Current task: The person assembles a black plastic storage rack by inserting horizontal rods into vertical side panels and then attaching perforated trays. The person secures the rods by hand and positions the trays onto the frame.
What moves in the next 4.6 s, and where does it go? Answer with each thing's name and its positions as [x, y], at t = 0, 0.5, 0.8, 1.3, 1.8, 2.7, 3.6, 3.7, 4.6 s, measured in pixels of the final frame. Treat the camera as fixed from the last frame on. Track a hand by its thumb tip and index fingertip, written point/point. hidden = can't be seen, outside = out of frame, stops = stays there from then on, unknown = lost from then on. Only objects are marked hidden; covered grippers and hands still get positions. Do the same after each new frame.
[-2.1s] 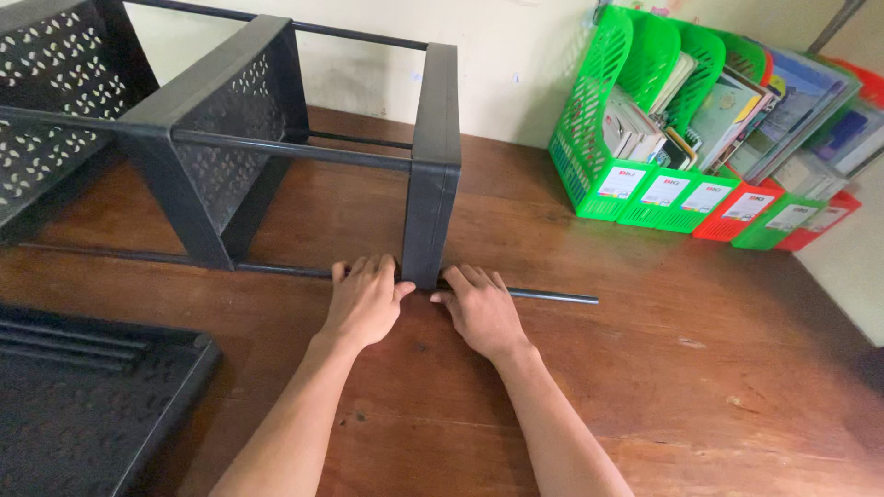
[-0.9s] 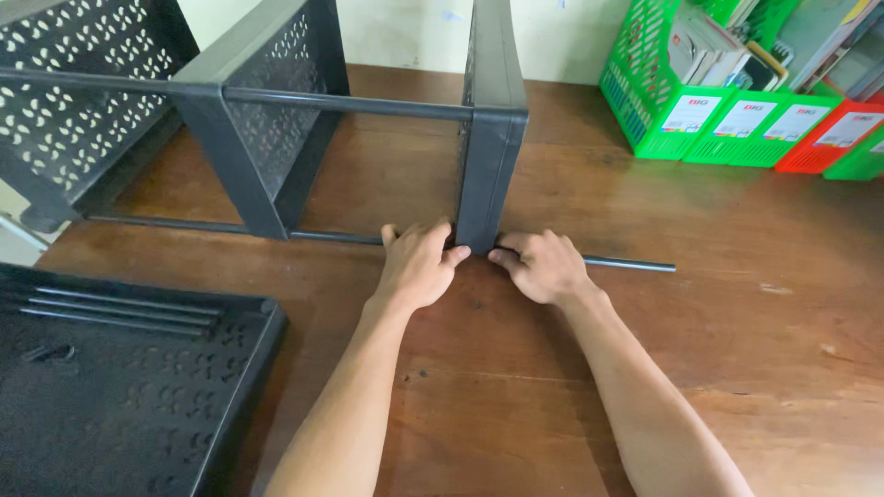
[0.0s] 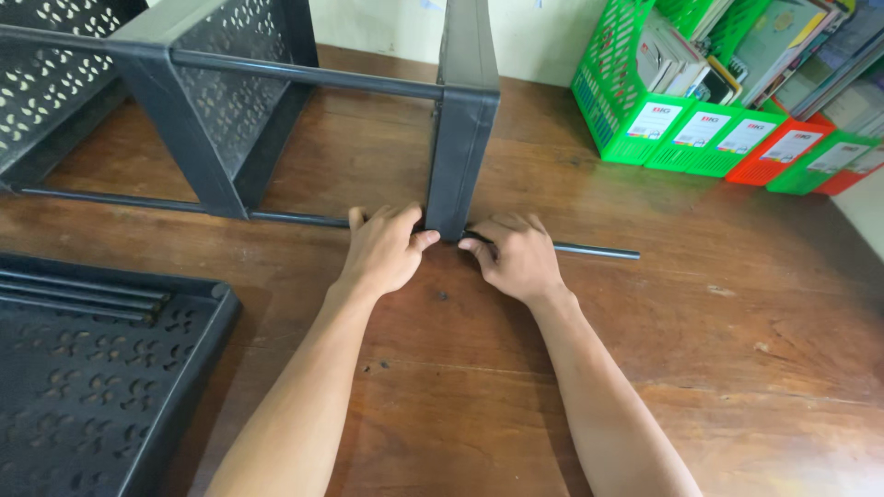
black three-tier plastic rack: [228, 90] [233, 85] [226, 75] [229, 71] [215, 67] [220, 69] [225, 77] stops
black rod: [555, 246] [542, 254] [544, 258] [544, 257] [538, 247] [544, 252] stops
left hand: [435, 234]/[419, 231] [430, 238]/[419, 232] [426, 239]/[415, 233] [426, 237]/[412, 234] [420, 233]/[405, 234] [418, 240]/[408, 239] stops
right hand: [465, 244]/[474, 237] [493, 242]/[511, 253] [490, 258]/[518, 254] [489, 248]/[507, 256] [525, 253]/[537, 247] [567, 260]/[590, 265] [567, 261]/[578, 260] [548, 263]/[564, 256] [460, 254]/[459, 241]

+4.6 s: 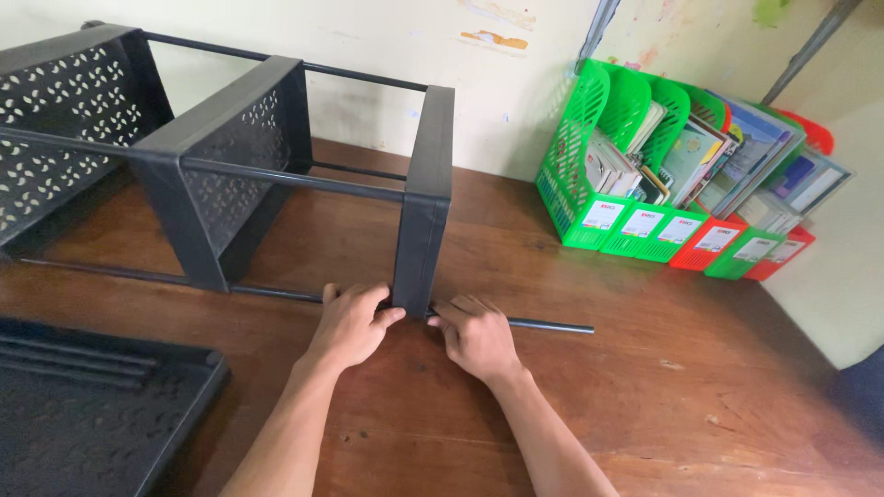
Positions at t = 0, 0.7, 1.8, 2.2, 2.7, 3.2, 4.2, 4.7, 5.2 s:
black rod: [512, 322] [509, 320] [504, 318] [516, 314] [522, 307] [514, 282] [545, 254] [511, 225] [375, 228]
left hand: [401, 310]/[391, 301] [398, 308]/[385, 303] [397, 305]/[386, 303] [395, 311]/[381, 305] [430, 307]/[425, 289] [400, 273]/[400, 251] [422, 316]/[427, 300] [416, 306]/[416, 293] [374, 284]/[346, 215]
right hand: [436, 320]/[435, 308] [485, 314]/[493, 323] [567, 331]/[564, 324] [587, 319]/[582, 334] [610, 310]/[597, 308] [605, 308]/[598, 296] [485, 298]/[480, 281] [433, 305]/[429, 295] [387, 322]/[394, 309]

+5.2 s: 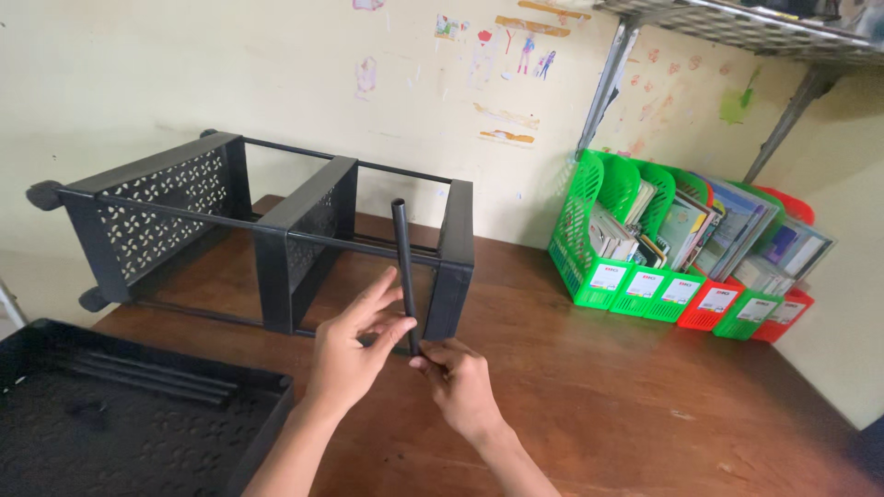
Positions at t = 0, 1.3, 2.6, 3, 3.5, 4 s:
black rod: [407, 280] [299, 352] [311, 291] [162, 284] [97, 355] [113, 377]
left hand: [408, 322]/[388, 269] [202, 345]/[203, 311] [215, 384]/[218, 375] [182, 394]/[189, 365] [50, 347]/outside [21, 393]/[12, 351]
right hand: [414, 359]/[420, 348] [396, 373]/[397, 357] [230, 374]/[235, 358] [200, 390]/[209, 372] [179, 413]/[194, 385] [194, 409]/[184, 385]

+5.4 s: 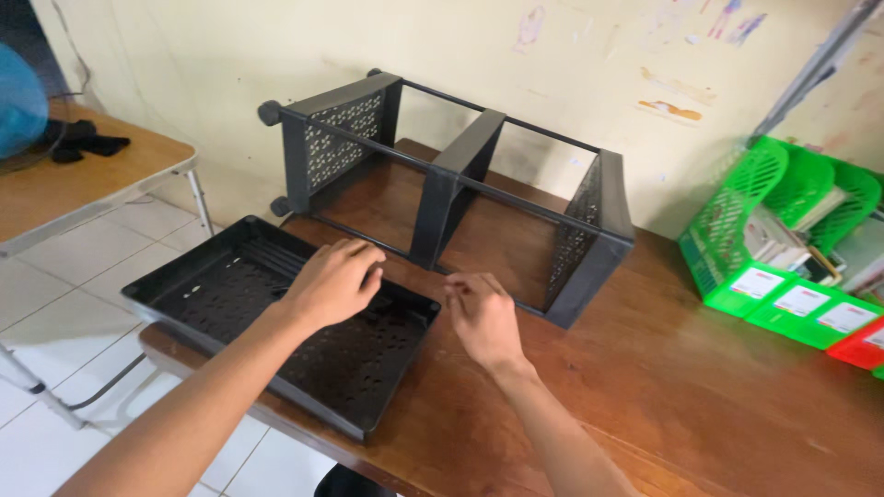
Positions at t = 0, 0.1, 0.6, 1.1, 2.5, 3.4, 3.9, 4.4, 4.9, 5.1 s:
black three-tier plastic rack: [456, 191] [456, 191] [456, 191] [457, 192] [509, 186] [524, 196] [542, 156] [533, 168] [521, 185] [520, 193]
left hand: [376, 272]/[373, 263] [426, 279]/[425, 263] [541, 306]/[541, 287] [555, 315]/[546, 315] [509, 229]/[484, 182] [535, 219]/[519, 170] [515, 228]/[522, 189] [492, 266]/[490, 253] [477, 288]/[474, 284] [476, 292]/[470, 287]
right hand: [450, 290]/[453, 277] [509, 290]/[519, 276] [570, 323]/[593, 308] [583, 323]/[591, 323] [654, 297]/[663, 280] [695, 250]/[699, 237] [689, 275]/[692, 262] [646, 322]/[655, 322] [629, 346]/[642, 341] [627, 348]/[646, 346]

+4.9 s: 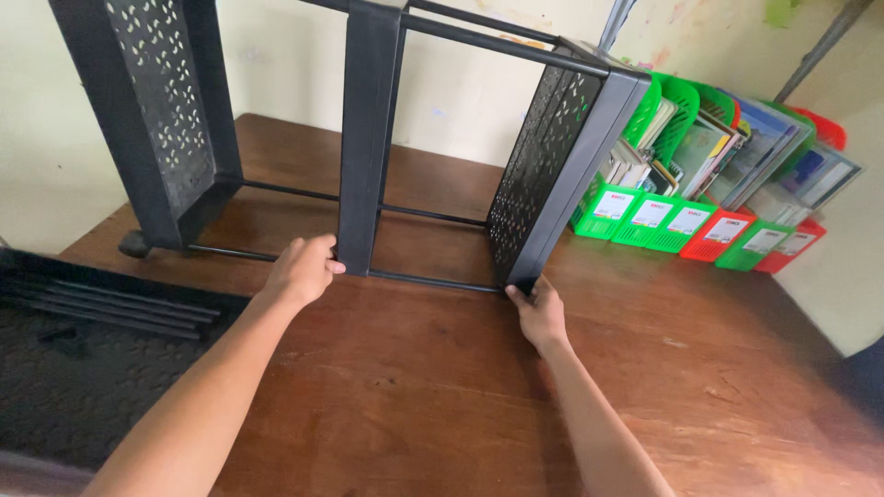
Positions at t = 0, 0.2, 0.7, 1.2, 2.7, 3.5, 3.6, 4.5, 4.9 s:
black three-tier plastic rack: [367, 141] [369, 151] [372, 144] [371, 123] [364, 107] [370, 186] [368, 182] [363, 192] [367, 182]
left hand: [336, 266]/[333, 262] [337, 271]/[330, 266] [352, 252]/[334, 253] [391, 70]/outside [348, 181]/[356, 143] [323, 287]/[354, 257] [312, 287]/[352, 259] [416, 194]/[401, 144] [470, 226]/[452, 202]
right hand: [510, 293]/[522, 285] [508, 295]/[526, 289] [515, 280]/[543, 275] [597, 121]/[682, 44] [587, 229]/[593, 202] [531, 320]/[537, 313] [529, 321]/[535, 316] [545, 230]/[582, 190] [535, 230]/[541, 208]

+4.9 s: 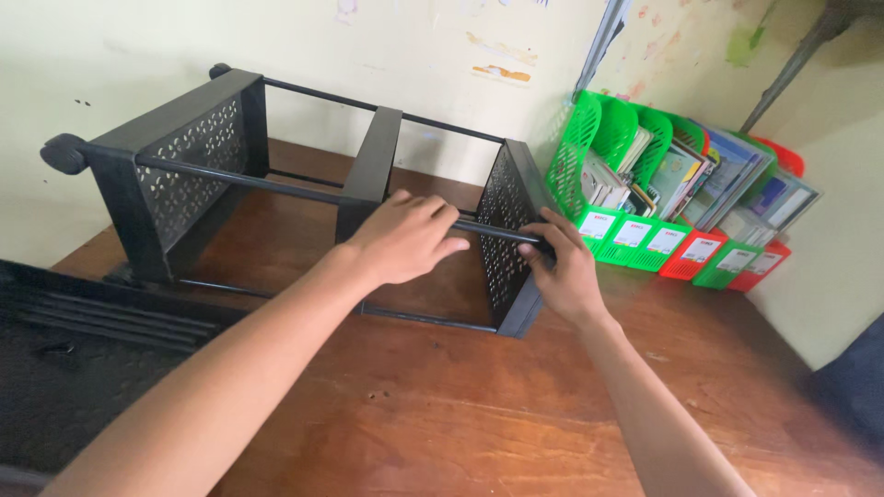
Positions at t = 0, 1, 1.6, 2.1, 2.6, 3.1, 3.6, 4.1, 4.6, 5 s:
black three-tier plastic rack: [366, 204] [371, 190] [367, 193] [356, 189] [361, 193] [360, 196] [353, 197] [363, 198] [363, 210] [360, 202]
left hand: [462, 244]/[445, 222] [529, 250]/[522, 233] [502, 243]/[491, 228] [438, 232]/[409, 224] [415, 233]/[409, 236] [418, 233]/[412, 236] [408, 231]/[404, 235] [431, 246]/[437, 217] [443, 241]/[440, 228] [434, 250]/[423, 247]
right hand: [523, 247]/[528, 226] [527, 251]/[545, 229] [526, 252]/[548, 231] [513, 243]/[522, 201] [516, 250]/[512, 207] [512, 243]/[505, 210] [524, 201]/[543, 198] [529, 201]/[544, 196] [540, 214]/[542, 206] [544, 217]/[539, 206]

